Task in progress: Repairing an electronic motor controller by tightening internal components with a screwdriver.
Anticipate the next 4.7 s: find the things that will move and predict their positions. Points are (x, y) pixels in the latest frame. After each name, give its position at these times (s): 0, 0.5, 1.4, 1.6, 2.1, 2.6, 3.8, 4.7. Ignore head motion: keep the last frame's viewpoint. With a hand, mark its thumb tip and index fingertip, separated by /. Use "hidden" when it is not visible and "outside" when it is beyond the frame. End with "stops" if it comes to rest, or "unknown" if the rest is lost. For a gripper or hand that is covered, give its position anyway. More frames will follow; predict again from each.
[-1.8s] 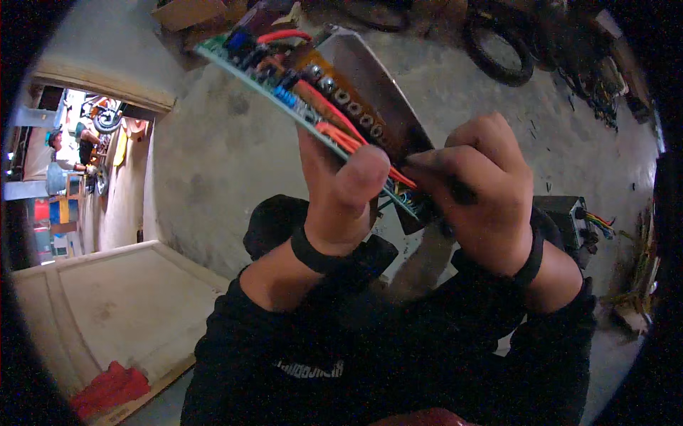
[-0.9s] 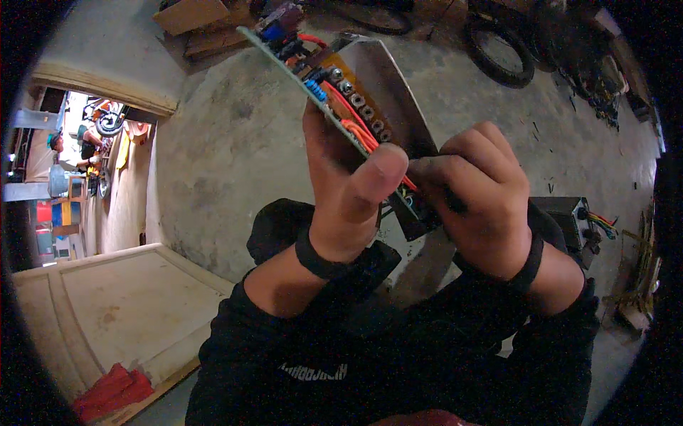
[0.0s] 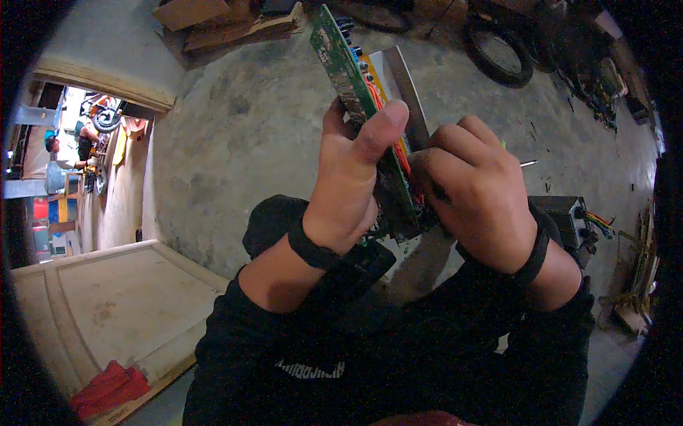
motor controller circuit board with heat sink and wires: (379, 115) (391, 116) (401, 114) (405, 114) (402, 114) (404, 118) (413, 114) (398, 122)
screwdriver with dark green handle: (525, 164) (529, 152) (530, 137) (529, 133) (527, 133) (533, 140) (535, 129) (546, 80)
left hand: (392, 108)/(378, 90) (402, 98)/(394, 94) (403, 86)/(408, 88) (407, 86)/(410, 91) (401, 85)/(407, 92) (401, 83)/(408, 91) (413, 80)/(420, 90) (379, 67)/(403, 82)
right hand: (435, 183)/(430, 171) (438, 180)/(439, 170) (445, 171)/(442, 157) (445, 170)/(438, 155) (450, 172)/(435, 152) (446, 176)/(440, 161) (452, 171)/(446, 151) (580, 74)/(586, 24)

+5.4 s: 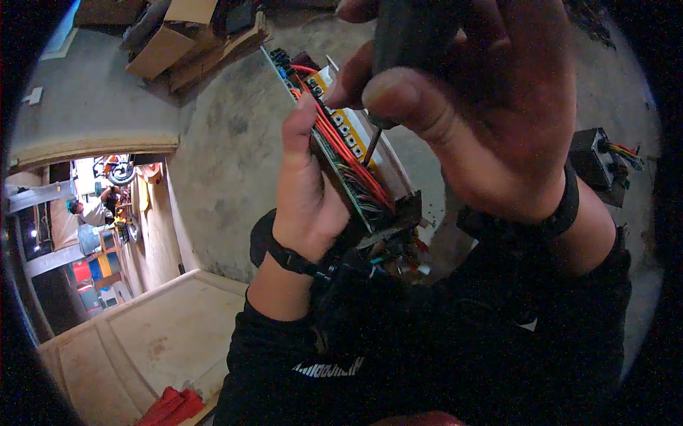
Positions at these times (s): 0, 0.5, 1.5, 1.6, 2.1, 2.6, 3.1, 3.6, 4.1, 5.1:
motor controller circuit board with heat sink and wires: (347, 147) (346, 144) (348, 133) (348, 132) (351, 149) (381, 210) (381, 184) (379, 152) (377, 116) (351, 121)
left hand: (287, 98)/(356, 78) (287, 96)/(364, 70) (309, 87)/(361, 81) (307, 85)/(363, 79) (321, 95)/(367, 87) (313, 93)/(353, 81) (372, 124)/(364, 103) (373, 143)/(376, 107) (332, 55)/(386, 54) (316, 78)/(362, 71)

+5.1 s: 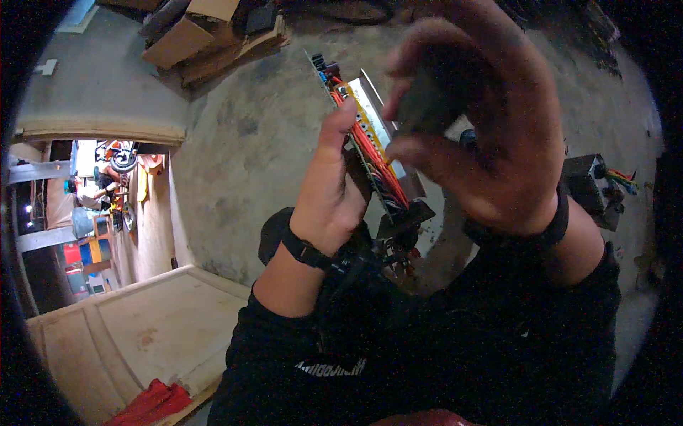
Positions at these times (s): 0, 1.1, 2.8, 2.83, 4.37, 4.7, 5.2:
motor controller circuit board with heat sink and wires: (368, 144) (364, 148) (347, 98) (346, 92) (362, 126) (369, 122) (376, 119)
screwdriver with dark green handle: (427, 106) (399, 128) (419, 161) (420, 155) (420, 83) (459, 93) (473, 101)
left hand: (346, 105)/(381, 101) (352, 111)/(386, 105) (337, 95)/(388, 98) (335, 97)/(387, 98) (350, 117)/(385, 107) (347, 97)/(379, 91) (352, 113)/(407, 92)
right hand: (404, 172)/(386, 65) (387, 152)/(369, 42) (426, 161)/(383, 95) (413, 164)/(368, 91) (389, 124)/(356, 18) (423, 125)/(417, 28) (441, 120)/(382, 30)

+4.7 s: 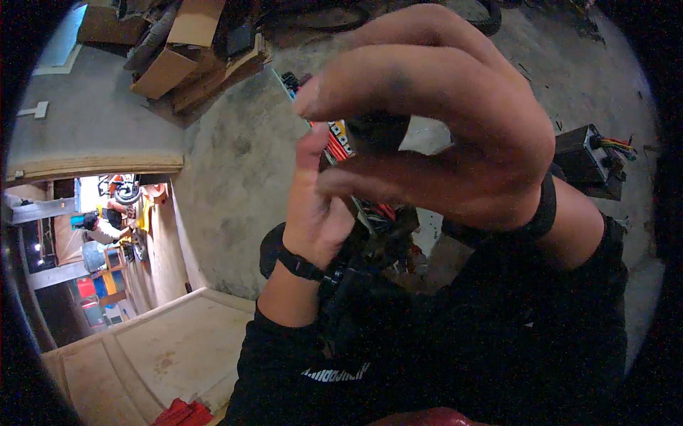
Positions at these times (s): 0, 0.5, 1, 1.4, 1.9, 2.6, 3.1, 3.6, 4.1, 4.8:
motor controller circuit board with heat sink and wires: (339, 145) (340, 145) (334, 157) (348, 174) (342, 185) (335, 146) (338, 163) (335, 164) (336, 158) (327, 152)
screwdriver with dark green handle: (376, 132) (387, 138) (369, 150) (360, 137) (366, 140) (374, 143) (368, 168) (369, 165) (365, 158) (350, 180)
left hand: (313, 126)/(347, 112) (314, 146)/(368, 112) (307, 130)/(349, 117) (286, 129)/(358, 104) (287, 133)/(348, 112) (293, 129)/(346, 112) (295, 139)/(343, 119) (310, 135)/(349, 114) (295, 129)/(343, 110) (296, 127)/(346, 114)
right hand: (356, 161)/(315, 94) (359, 162)/(293, 98) (354, 182)/(286, 128) (317, 186)/(284, 122) (321, 189)/(270, 130) (360, 185)/(311, 102) (359, 203)/(303, 125) (354, 192)/(295, 121) (349, 206)/(304, 120) (347, 214)/(342, 159)

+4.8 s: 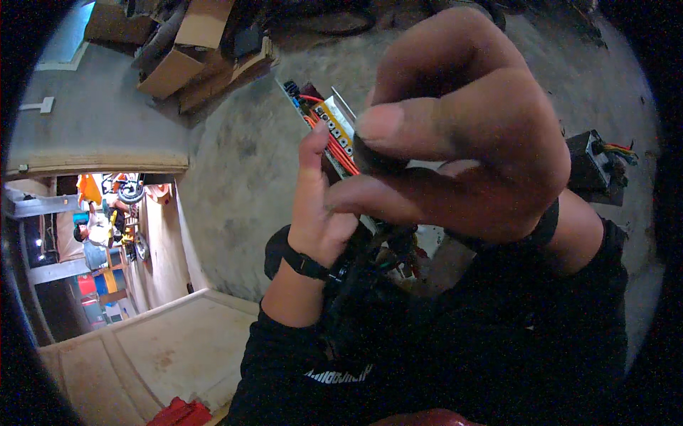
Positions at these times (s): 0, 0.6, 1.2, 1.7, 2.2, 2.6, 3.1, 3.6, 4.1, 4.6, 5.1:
motor controller circuit board with heat sink and wires: (339, 147) hidden hidden hidden hidden hidden (346, 126) (341, 126) (347, 135) (358, 129) (353, 127)
screwdriver with dark green handle: (379, 158) (352, 160) (338, 161) (328, 120) (311, 57) outside (329, 71) (360, 97) (377, 121) (393, 109) (412, 100)
right hand: (370, 198)/(377, 128) (325, 222)/(281, 194) (319, 233)/(291, 196) (320, 177)/(291, 137) (319, 125)/(289, 89) (316, 21)/outside (337, 106)/outside (356, 145)/(309, 47) (422, 109)/(394, 5) (430, 100)/(409, 16) (416, 104)/(420, 26)

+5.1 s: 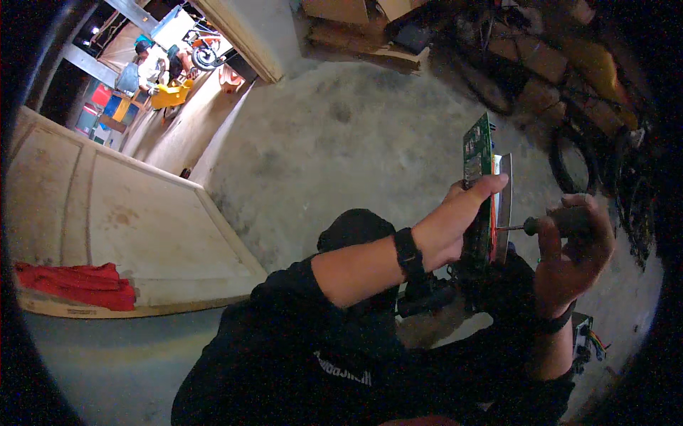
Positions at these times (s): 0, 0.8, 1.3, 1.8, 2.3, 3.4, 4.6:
motor controller circuit board with heat sink and wires: (486, 197) (487, 199) (489, 197) (488, 202) (490, 201) (485, 206) (496, 206)
screwdriver with dark green handle: (546, 224) (541, 231) (538, 230) (542, 229) (547, 223) (544, 217) (586, 192)
left hand: (497, 174)/(501, 199) (500, 172)/(504, 193) (497, 171)/(502, 197) (501, 180)/(502, 200) (504, 178)/(501, 198) (499, 176)/(512, 204) (512, 165)/(516, 175)
right hand: (544, 226)/(582, 197) (538, 234)/(572, 210) (567, 240)/(555, 200) (544, 221)/(574, 205) (574, 219)/(595, 174) (527, 228)/(578, 180) (555, 216)/(594, 148)

